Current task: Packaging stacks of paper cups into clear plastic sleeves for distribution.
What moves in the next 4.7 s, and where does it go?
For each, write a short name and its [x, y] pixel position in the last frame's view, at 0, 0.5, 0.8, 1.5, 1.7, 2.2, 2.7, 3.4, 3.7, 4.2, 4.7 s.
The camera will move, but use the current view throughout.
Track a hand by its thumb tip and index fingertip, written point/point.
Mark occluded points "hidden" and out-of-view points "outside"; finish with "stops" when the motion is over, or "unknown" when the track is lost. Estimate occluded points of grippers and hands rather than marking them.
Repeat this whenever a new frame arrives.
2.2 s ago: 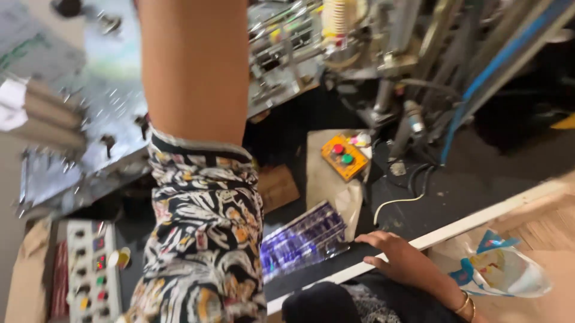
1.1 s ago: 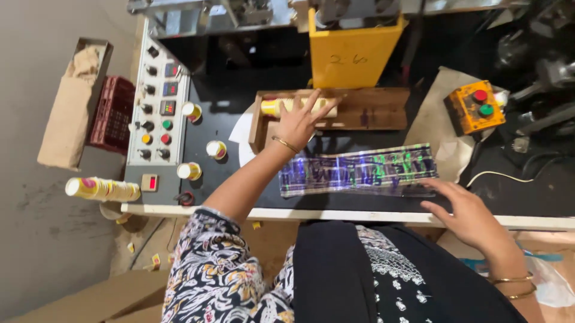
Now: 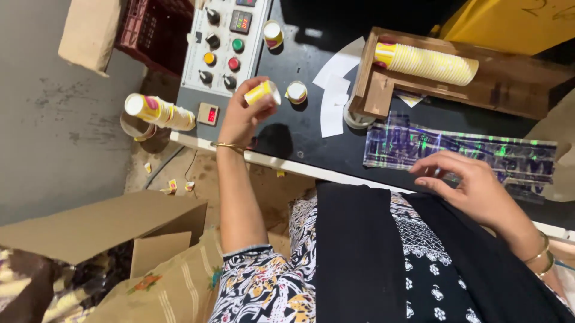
single yellow paper cup: [262, 94] [288, 95] [254, 54] [445, 152] [498, 165] [542, 279] outside hidden hidden hidden hidden
single yellow paper cup: [296, 92] [291, 94] [260, 53] [470, 146] [529, 161] outside outside hidden hidden hidden hidden
single yellow paper cup: [272, 35] [272, 35] [261, 57] [460, 149] [516, 163] [564, 285] outside hidden hidden hidden hidden
pile of printed plastic sleeves: [458, 155] [458, 155] [458, 155] [458, 155] [458, 155] [458, 155] [458, 155] [458, 155] [440, 150] stops
left hand: [269, 100]/[266, 82] [290, 91]/[287, 79] [258, 45]/[254, 33] [470, 161]/[490, 129] [502, 191]/[552, 145] [518, 214]/[546, 213] [534, 259]/[542, 257] [461, 197]/[468, 189] [382, 176]/[407, 145] [383, 169]/[397, 150] [387, 160]/[393, 149]
right hand: [419, 183]/[415, 170] [415, 184]/[410, 169] [412, 187]/[408, 170] [505, 149]/[480, 120] [559, 163]/[550, 137] outside outside outside [472, 179]/[500, 153] [456, 175]/[467, 145] [560, 47]/outside

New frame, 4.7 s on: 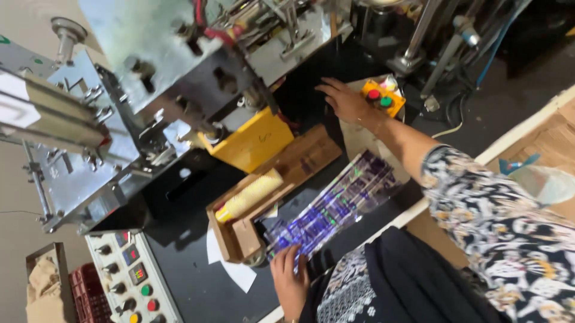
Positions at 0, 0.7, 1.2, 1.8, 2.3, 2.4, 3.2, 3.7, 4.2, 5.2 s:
crumpled paper cup: hidden hidden [419, 116] [558, 218] hidden hidden hidden hidden hidden hidden
flat printed paper cup blank: [239, 273] [239, 273] [239, 273] [239, 273] [239, 273] [239, 273] [239, 273] [227, 260] [224, 266] [334, 252]
left hand: [302, 257]/[297, 246] [306, 258]/[305, 256] [306, 246]/[306, 241] [339, 246]/[343, 242] [359, 242]/[360, 235] [350, 241]/[350, 236] [235, 276]/[220, 272] [230, 256]/[204, 241] [231, 259]/[213, 261] [307, 243]/[314, 249]
right hand: [323, 105]/[315, 90] [284, 87]/[279, 82] [407, 128]/[405, 109] [571, 222]/[563, 218] [479, 203]/[493, 199] [463, 193]/[477, 188] [385, 200]/[388, 194] [368, 209]/[369, 198] [351, 213]/[344, 203] [328, 235]/[328, 227]

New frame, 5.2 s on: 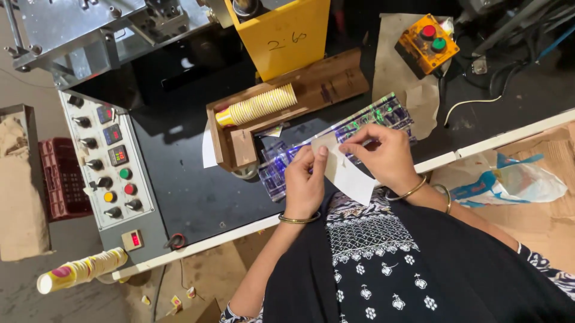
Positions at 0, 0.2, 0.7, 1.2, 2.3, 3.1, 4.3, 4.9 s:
flat printed paper cup blank: [342, 168] [337, 162] [333, 150] [166, 124] [206, 151] stops
small white paper scrap: hidden hidden hidden [334, 125] [346, 123] [476, 179] [479, 206] hidden
left hand: [322, 148]/[324, 159] [320, 145]/[316, 164] [324, 164]/[335, 158] [186, 152]/[189, 137] [262, 158]/[263, 146] [291, 144]/[285, 134] [284, 142]/[274, 125] [284, 152]/[278, 130]
right hand: [343, 149]/[345, 143] [344, 150]/[346, 141] [353, 136]/[353, 121] [361, 141]/[350, 140] [342, 125]/[344, 118] [470, 179]/[474, 178] [481, 195]/[480, 202] [507, 197]/[510, 199]

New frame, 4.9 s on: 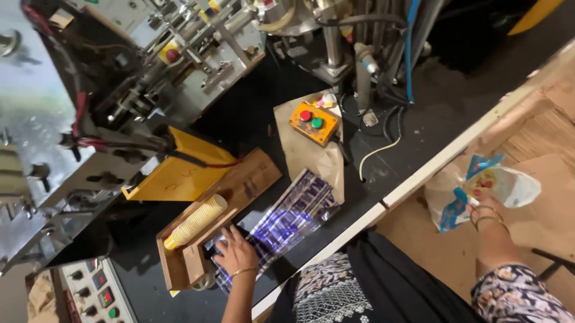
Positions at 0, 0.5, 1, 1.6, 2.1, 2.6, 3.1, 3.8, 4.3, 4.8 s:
clear printed plastic sleeve: hidden hidden hidden hidden hidden [242, 244] [263, 238] [234, 275] [287, 238] [288, 220]
left hand: [242, 243]/[229, 225] [245, 237]/[235, 219] [236, 236]/[232, 223] [260, 239]/[249, 221] [261, 251]/[249, 233] [243, 267]/[240, 256] [225, 277]/[223, 269] [256, 280]/[220, 241] [229, 262]/[231, 255] [270, 263]/[270, 256]
right hand: [477, 189]/[482, 188] [489, 186]/[491, 186] [441, 145]/[458, 140] [255, 227]/[255, 213] [235, 231]/[244, 226] [243, 222]/[249, 220] [296, 208]/[299, 198] [228, 302]/[236, 299] [322, 200]/[286, 191] [316, 165]/[300, 168]

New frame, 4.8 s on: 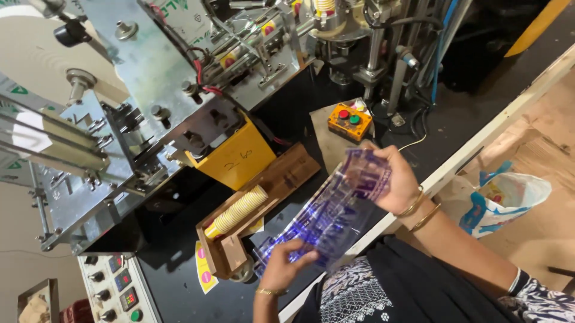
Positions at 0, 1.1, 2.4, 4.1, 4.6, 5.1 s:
pile of printed plastic sleeves: [310, 220] [307, 229] [302, 215] [299, 209] stops
clear printed plastic sleeve: [341, 208] [307, 229] hidden hidden hidden hidden
stack of yellow paper cups: [324, 7] hidden hidden outside outside [358, 16]
left hand: [317, 257]/[314, 253] [293, 272]/[289, 239] [223, 260]/[208, 265] outside unknown
right hand: [377, 150]/[363, 152] [335, 226]/[310, 207] [255, 281]/[233, 256] [391, 219]/[383, 208] [417, 206]/[413, 194] [409, 203]/[402, 192]

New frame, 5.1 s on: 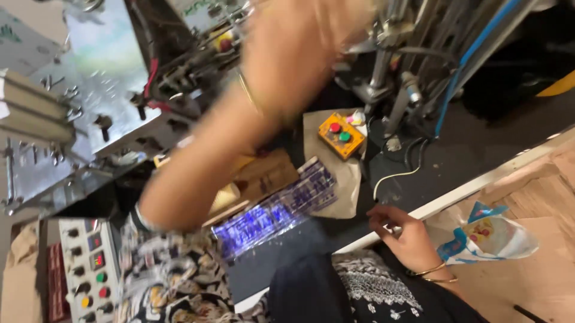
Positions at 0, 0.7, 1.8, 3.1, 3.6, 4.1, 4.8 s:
stack of yellow paper cups: [355, 18] [262, 165] [255, 175] [250, 179] stops
short stack of yellow paper cups: hidden hidden hidden [226, 227] [227, 227] [232, 210] [222, 232]
clear printed plastic sleeve: hidden hidden hidden hidden [280, 202] [275, 195] [274, 245]
left hand: [329, 77]/[336, 62] [260, 177]/[260, 161] [262, 186]/[251, 167] [234, 234]/[221, 216] [236, 233]/[223, 215] [242, 220]/[238, 201] [276, 255]/[251, 220]
right hand: [374, 226]/[372, 213] [285, 167]/[282, 148] [267, 181]/[261, 162] [287, 215]/[279, 207] [282, 214]/[283, 210] [300, 175]/[291, 172] [275, 223]/[283, 218]

